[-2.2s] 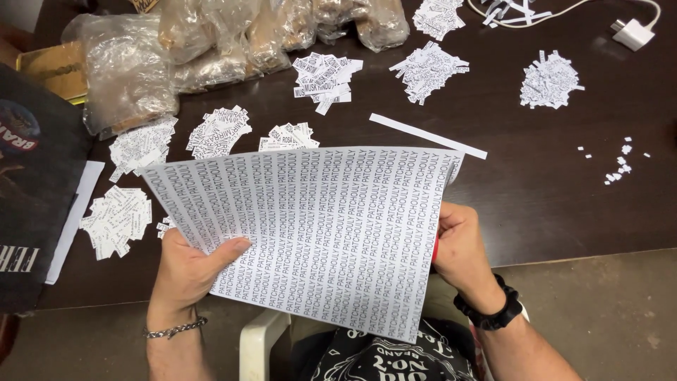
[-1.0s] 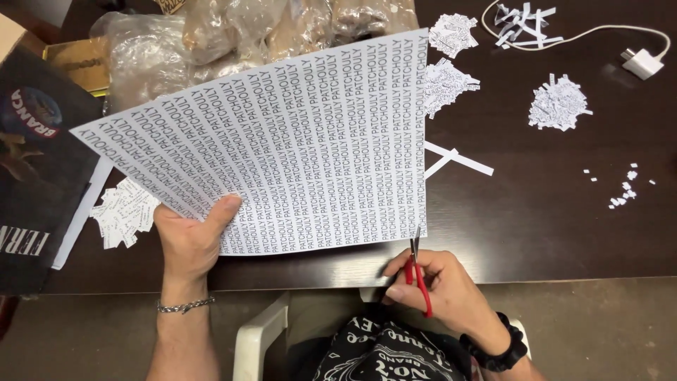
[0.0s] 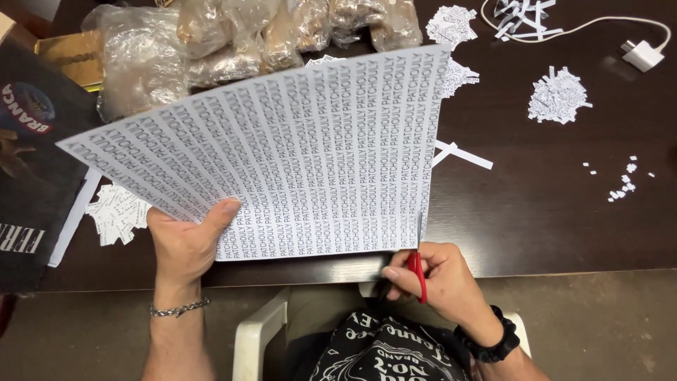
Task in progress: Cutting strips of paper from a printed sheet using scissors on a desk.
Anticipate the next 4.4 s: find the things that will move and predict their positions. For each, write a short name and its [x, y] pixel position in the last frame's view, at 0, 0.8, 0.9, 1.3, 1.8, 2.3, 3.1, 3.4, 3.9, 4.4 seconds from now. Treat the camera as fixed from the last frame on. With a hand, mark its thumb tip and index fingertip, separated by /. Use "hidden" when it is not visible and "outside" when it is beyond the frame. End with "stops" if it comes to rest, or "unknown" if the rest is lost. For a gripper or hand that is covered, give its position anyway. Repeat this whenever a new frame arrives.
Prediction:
printed paper sheet: [296, 165] [307, 191] [310, 191] [307, 176] [301, 181] [301, 180] [309, 206] [311, 203] [310, 217] [313, 231]
red-handled scissors: [416, 257] [417, 260] [417, 257] [421, 253] [419, 258] [416, 267] [424, 265] [421, 262] [422, 261] [430, 255]
left hand: [235, 200]/[206, 163] [239, 214]/[227, 188] [241, 216]/[234, 193] [244, 213]/[224, 185] [245, 210]/[232, 180] [246, 214]/[232, 210] [251, 222]/[241, 192] [250, 227]/[243, 196] [252, 236]/[245, 203] [257, 242]/[250, 208]
right hand: [385, 271]/[387, 277] [383, 272]/[384, 277] [384, 269]/[384, 274] [385, 270]/[387, 277] [386, 273]/[386, 274] [384, 264]/[396, 285] [382, 268]/[381, 253] [384, 263]/[390, 260] [387, 256]/[395, 254] [387, 253]/[396, 245]

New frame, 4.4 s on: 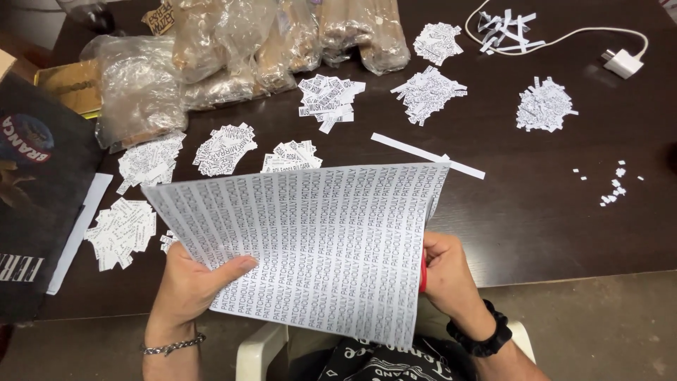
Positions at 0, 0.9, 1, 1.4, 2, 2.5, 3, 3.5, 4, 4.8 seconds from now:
printed paper sheet: [309, 248] [315, 259] [308, 239] [253, 153] [281, 172] [286, 181] [289, 190] [295, 194] [300, 200] [314, 229]
red-handled scissors: [424, 267] [429, 249] [426, 222] [416, 276] [404, 277] [405, 276] [407, 275] [411, 278] [415, 291] [423, 282]
left hand: [253, 261]/[245, 228] [259, 264]/[254, 226] [256, 253]/[251, 220] [217, 210]/[193, 182] [234, 219]/[207, 183] [237, 226]/[215, 192] [239, 228]/[215, 189] [243, 231]/[224, 195] [250, 236]/[240, 214] [261, 252]/[234, 256]
right hand: [382, 267]/[391, 259] [400, 235]/[395, 234] [402, 212]/[411, 229] [395, 301]/[392, 290] [380, 300]/[380, 295] [378, 296]/[382, 294] [377, 290]/[382, 297] [378, 283]/[385, 296] [384, 281]/[385, 292] [380, 279]/[378, 263]

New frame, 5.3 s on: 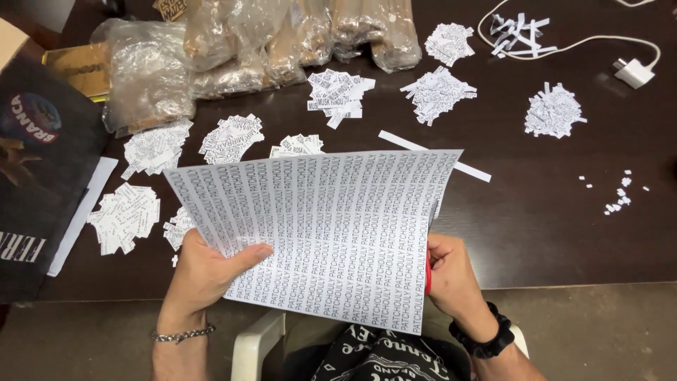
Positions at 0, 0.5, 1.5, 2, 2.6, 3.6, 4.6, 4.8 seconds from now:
printed paper sheet: [322, 235] [320, 248] [325, 257] [274, 169] [296, 175] [304, 187] [317, 208] [322, 219]
red-handled scissors: [428, 269] [428, 262] [431, 257] [468, 218] [407, 274] [412, 274] [417, 274] [422, 270]
left hand: [269, 248]/[263, 216] [269, 254]/[261, 221] [274, 260]/[266, 226] [245, 216]/[220, 188] [249, 215]/[229, 185] [257, 223]/[242, 192] [270, 236]/[246, 224] [272, 239]/[266, 209]
right hand: [386, 268]/[387, 256] [388, 259]/[387, 252] [394, 246]/[397, 241] [431, 233]/[427, 236] [381, 295]/[382, 290] [378, 278]/[391, 291] [383, 269]/[403, 281] [379, 268]/[376, 250]

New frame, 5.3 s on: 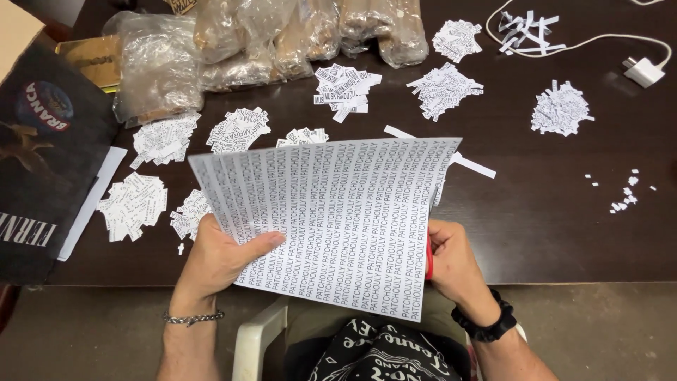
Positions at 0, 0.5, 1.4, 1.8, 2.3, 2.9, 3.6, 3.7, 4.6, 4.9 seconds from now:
printed paper sheet: [332, 222] [336, 232] [336, 227] [273, 134] [299, 156] [302, 154] [307, 174] [311, 184] [320, 193] [328, 204]
red-handled scissors: [429, 256] [434, 250] [434, 222] [433, 244] [405, 260] [405, 254] [410, 259] [411, 255] [417, 256] [422, 263]
left hand: [278, 240]/[274, 203] [281, 246]/[280, 208] [286, 239]/[287, 211] [246, 187]/[221, 158] [260, 197]/[210, 235] [257, 198]/[239, 170] [266, 209]/[247, 178] [269, 212]/[253, 181] [274, 227]/[265, 191] [279, 234]/[273, 195]
right hand: [379, 249]/[391, 242] [386, 239]/[401, 233] [396, 209]/[409, 211] [408, 266]/[402, 261] [379, 281]/[382, 277] [375, 270]/[380, 280] [377, 266]/[391, 280] [379, 266]/[385, 274] [379, 262]/[385, 258] [378, 253]/[381, 241]

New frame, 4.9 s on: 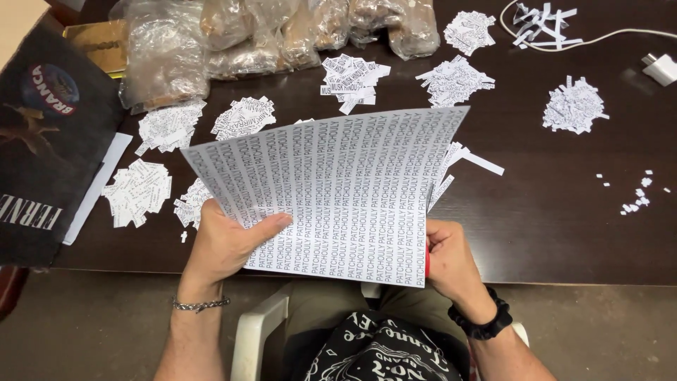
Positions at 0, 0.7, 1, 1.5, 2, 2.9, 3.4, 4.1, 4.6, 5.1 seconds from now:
printed paper sheet: [333, 197] [341, 208] [343, 222] [347, 230] [350, 234] [304, 148] [309, 149] [318, 164] [320, 181] [327, 190]
red-handled scissors: [427, 259] [434, 242] [440, 236] [443, 234] [445, 233] [405, 255] [407, 252] [411, 255] [415, 259] [418, 256]
left hand: [283, 225]/[278, 186] [289, 231]/[284, 187] [291, 238]/[287, 193] [297, 236]/[299, 198] [304, 237]/[307, 208] [270, 192]/[235, 207] [274, 203]/[225, 205] [282, 203]/[262, 168] [285, 210]/[278, 181] [291, 215]/[274, 217]
right hand: [383, 247]/[387, 236] [387, 239]/[394, 228] [394, 232]/[403, 224] [398, 225]/[410, 218] [401, 213]/[410, 208] [378, 277]/[378, 272] [376, 267]/[384, 277] [379, 257]/[385, 274] [385, 258]/[389, 272] [390, 251]/[386, 259]

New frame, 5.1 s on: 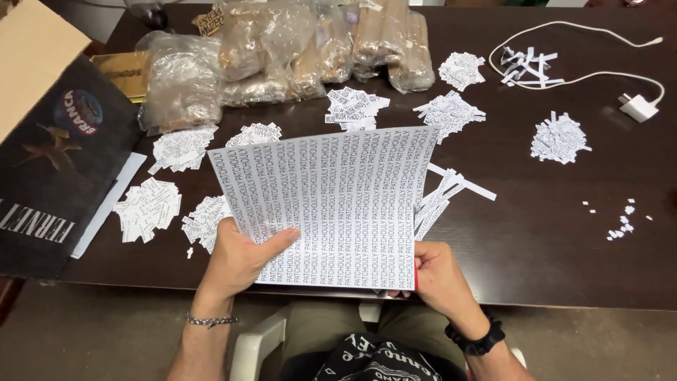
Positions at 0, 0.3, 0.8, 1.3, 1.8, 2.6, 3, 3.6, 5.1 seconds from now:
printed paper sheet: [330, 210] [335, 221] [340, 232] [342, 241] [343, 251] [324, 215] [279, 154] [309, 179] [323, 196]
red-handled scissors: [416, 275] [419, 270] [422, 264] [425, 258] [427, 255] [437, 221] [399, 271] [396, 267] [406, 268]
left hand: [296, 232]/[279, 235] [300, 237]/[298, 213] [300, 248]/[300, 217] [301, 252]/[303, 223] [303, 257]/[306, 234] [294, 240]/[287, 213] [264, 201]/[244, 175] [281, 213]/[270, 208] [291, 223]/[282, 202]
right hand: [389, 270]/[386, 278] [383, 266]/[379, 259] [378, 260]/[387, 253] [380, 253]/[394, 247] [380, 245]/[391, 238] [406, 227]/[410, 235] [376, 297]/[377, 288] [372, 286]/[374, 284] [378, 272]/[381, 282]

